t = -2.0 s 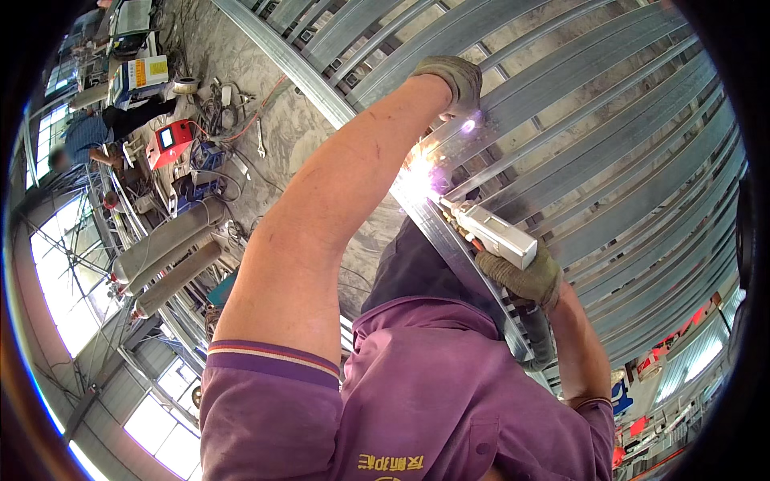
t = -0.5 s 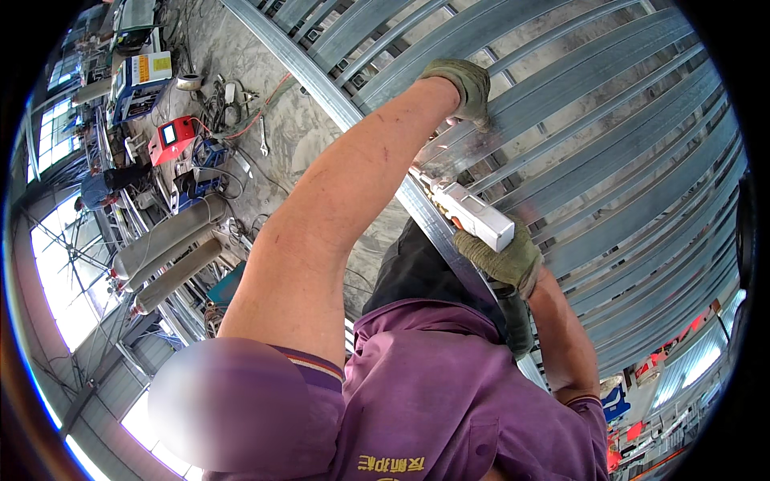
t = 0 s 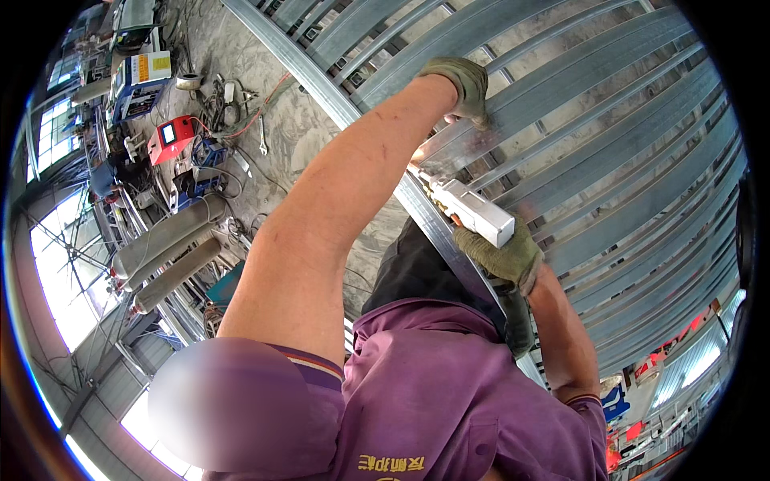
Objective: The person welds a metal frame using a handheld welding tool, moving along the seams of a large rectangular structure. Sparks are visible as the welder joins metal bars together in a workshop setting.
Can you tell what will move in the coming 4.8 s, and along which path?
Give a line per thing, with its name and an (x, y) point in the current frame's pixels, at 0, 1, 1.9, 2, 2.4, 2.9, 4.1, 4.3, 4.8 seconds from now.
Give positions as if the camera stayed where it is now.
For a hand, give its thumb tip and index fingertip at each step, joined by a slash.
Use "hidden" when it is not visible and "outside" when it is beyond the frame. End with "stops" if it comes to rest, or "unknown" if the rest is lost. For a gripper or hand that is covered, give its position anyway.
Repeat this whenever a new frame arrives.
silver handheld laser welding gun: (473, 213) (475, 214) (478, 218) (478, 218) (482, 222) (485, 226) (490, 235) (491, 238) (493, 242)
left hand: (485, 126)/(468, 105) (484, 124)/(466, 104) (483, 123)/(464, 102) (482, 122)/(463, 102) (483, 126)/(462, 103) (485, 123)/(462, 104) (477, 124)/(460, 102) (479, 119)/(458, 104) (469, 115)/(461, 109)
right hand: (458, 238)/(461, 221) (460, 241)/(464, 219) (461, 240)/(463, 218) (463, 242)/(465, 223) (466, 247)/(469, 226) (468, 253)/(474, 229) (474, 261)/(475, 242) (474, 262)/(475, 241) (477, 268)/(480, 246)

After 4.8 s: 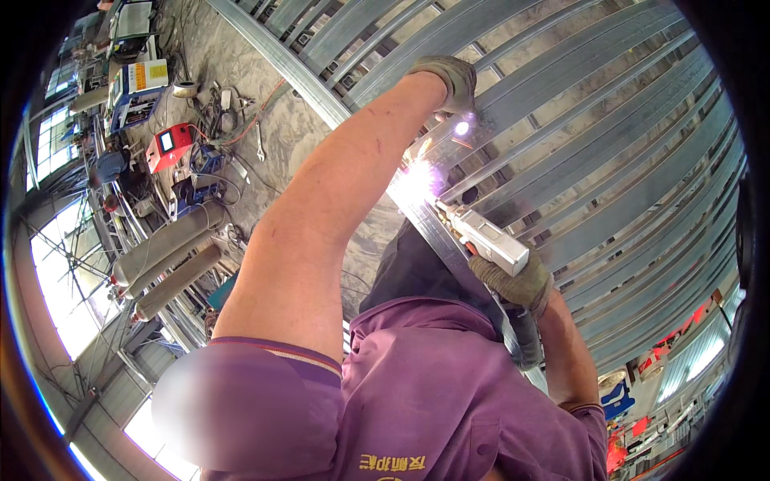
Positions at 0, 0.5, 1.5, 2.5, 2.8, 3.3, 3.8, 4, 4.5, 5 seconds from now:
silver handheld laser welding gun: (490, 239) (508, 255) (459, 179) (457, 186) (453, 181) (452, 181) (451, 181) (451, 181) (453, 184) (455, 189)
left hand: (462, 114)/(453, 109) (470, 122)/(450, 106) (447, 98)/(444, 93) (447, 98)/(432, 98) (448, 100)/(434, 99) (443, 100)/(439, 97) (452, 97)/(433, 98) (454, 99)/(434, 99) (453, 100)/(434, 97) (461, 106)/(434, 102)
right hand: (474, 265)/(476, 244) (485, 280)/(493, 261) (435, 206)/(444, 182) (435, 212)/(446, 193) (432, 207)/(441, 186) (430, 206)/(438, 185) (431, 208)/(441, 184) (431, 208)/(440, 184) (432, 211)/(443, 194) (437, 214)/(448, 193)

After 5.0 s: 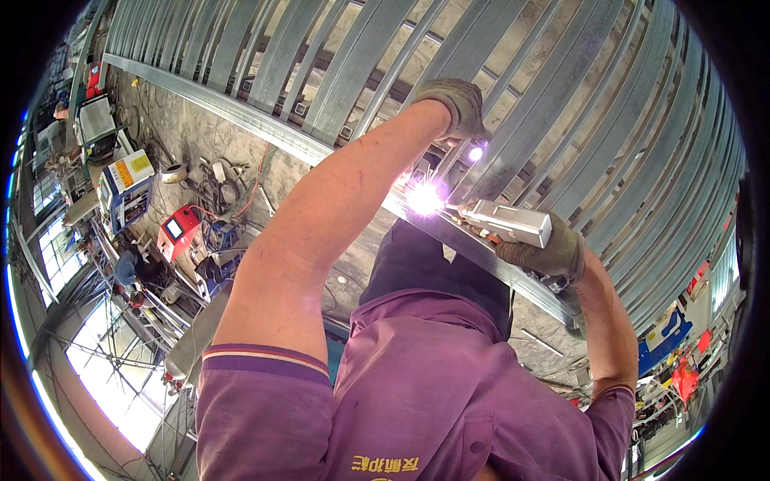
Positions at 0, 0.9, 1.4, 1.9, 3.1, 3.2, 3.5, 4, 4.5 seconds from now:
silver handheld laser welding gun: (507, 222) (504, 248) (504, 195) (497, 181) (458, 181) (458, 180) (460, 182) stops
left hand: (483, 134)/(456, 136) (470, 106)/(444, 106) (428, 107)/(413, 95) (437, 107)/(418, 101) (443, 105)/(407, 114) (442, 105)/(407, 113) (443, 106)/(406, 112) (442, 107)/(409, 111) (437, 109)/(411, 111)
right hand: (499, 254)/(498, 225) (491, 283)/(492, 254) (488, 234)/(489, 205) (478, 218)/(482, 189) (449, 217)/(450, 187) (449, 216)/(450, 184) (453, 217)/(452, 186) (452, 216)/(452, 189) (455, 218)/(457, 190)

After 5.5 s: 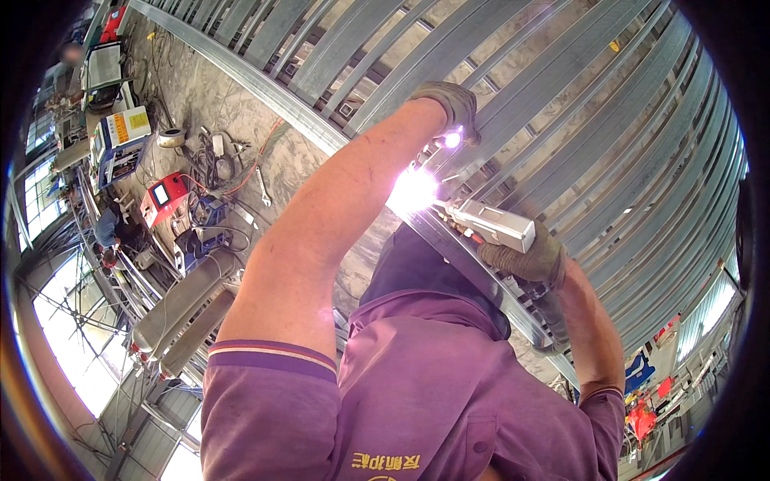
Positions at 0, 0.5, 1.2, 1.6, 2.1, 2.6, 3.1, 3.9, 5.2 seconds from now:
silver handheld laser welding gun: (492, 224) (494, 226) (497, 231) (499, 232) (501, 234) (503, 236) (504, 239) (508, 245) (512, 226)
left hand: (475, 144)/(456, 131) (474, 142)/(455, 133) (479, 142)/(450, 134) (471, 141)/(449, 137) (473, 144)/(452, 135) (474, 143)/(454, 134) (472, 141)/(453, 137) (472, 141)/(451, 134) (457, 116)/(437, 110)
right hand: (481, 255)/(484, 228) (483, 260)/(485, 232) (487, 262)/(489, 236) (489, 264)/(490, 236) (492, 266)/(492, 242) (494, 268)/(495, 244) (496, 271)/(497, 246) (498, 276)/(501, 249) (496, 257)/(496, 232)

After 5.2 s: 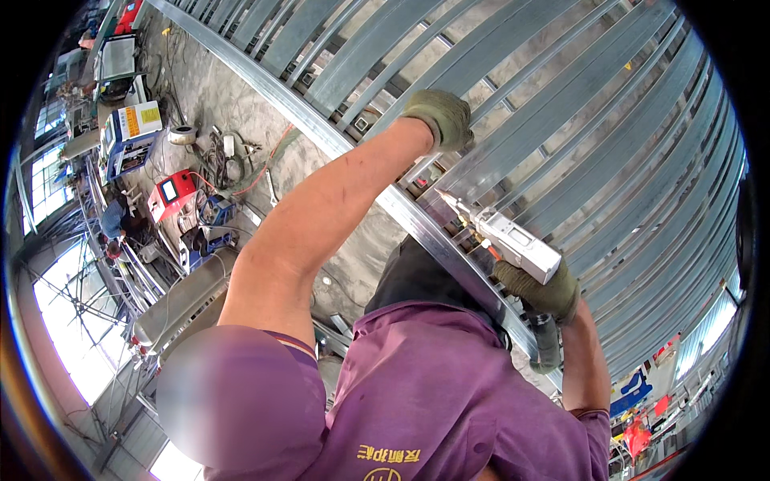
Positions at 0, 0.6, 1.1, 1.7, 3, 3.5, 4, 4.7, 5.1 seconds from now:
silver handheld laser welding gun: (516, 245) (491, 214) (480, 217) (479, 217) (481, 220) (483, 223) (498, 229) (524, 229) (522, 226)
left hand: (468, 134)/(448, 127) (468, 134)/(456, 127) (477, 138)/(455, 123) (476, 138)/(455, 124) (474, 137)/(448, 131) (474, 137)/(449, 132) (463, 134)/(448, 135) (473, 134)/(445, 129) (436, 98)/(415, 88)
right hand: (499, 275)/(500, 250) (476, 243)/(478, 217) (464, 246)/(462, 221) (464, 247)/(463, 220) (467, 251)/(465, 224) (470, 251)/(470, 230) (483, 259)/(481, 233) (516, 263)/(506, 247) (503, 259)/(501, 242)

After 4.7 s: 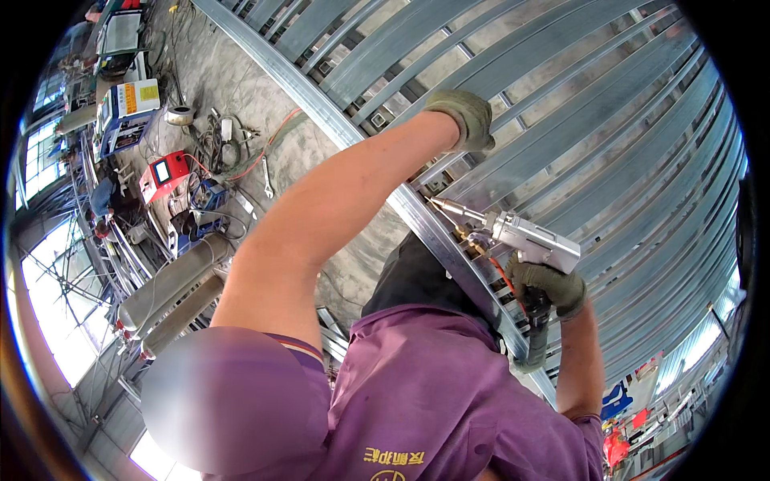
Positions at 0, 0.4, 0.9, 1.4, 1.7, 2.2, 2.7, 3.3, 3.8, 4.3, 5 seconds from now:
silver handheld laser welding gun: (533, 243) (532, 240) (523, 220) (469, 179) (462, 179) (459, 179) (457, 181) (457, 182) (460, 183) (462, 185) (467, 189)
left hand: (490, 143)/(462, 134) (459, 102)/(437, 89) (466, 111)/(435, 90) (460, 112)/(432, 91) (461, 112)/(432, 89) stops
right hand: (522, 276)/(513, 258) (512, 271)/(509, 254) (501, 249)/(497, 226) (447, 208)/(447, 181) (441, 208)/(443, 188) (438, 207)/(440, 183) (441, 210)/(441, 188) (443, 211)/(442, 190) (442, 212)/(444, 186) (444, 213)/(443, 188) (449, 216)/(447, 197)

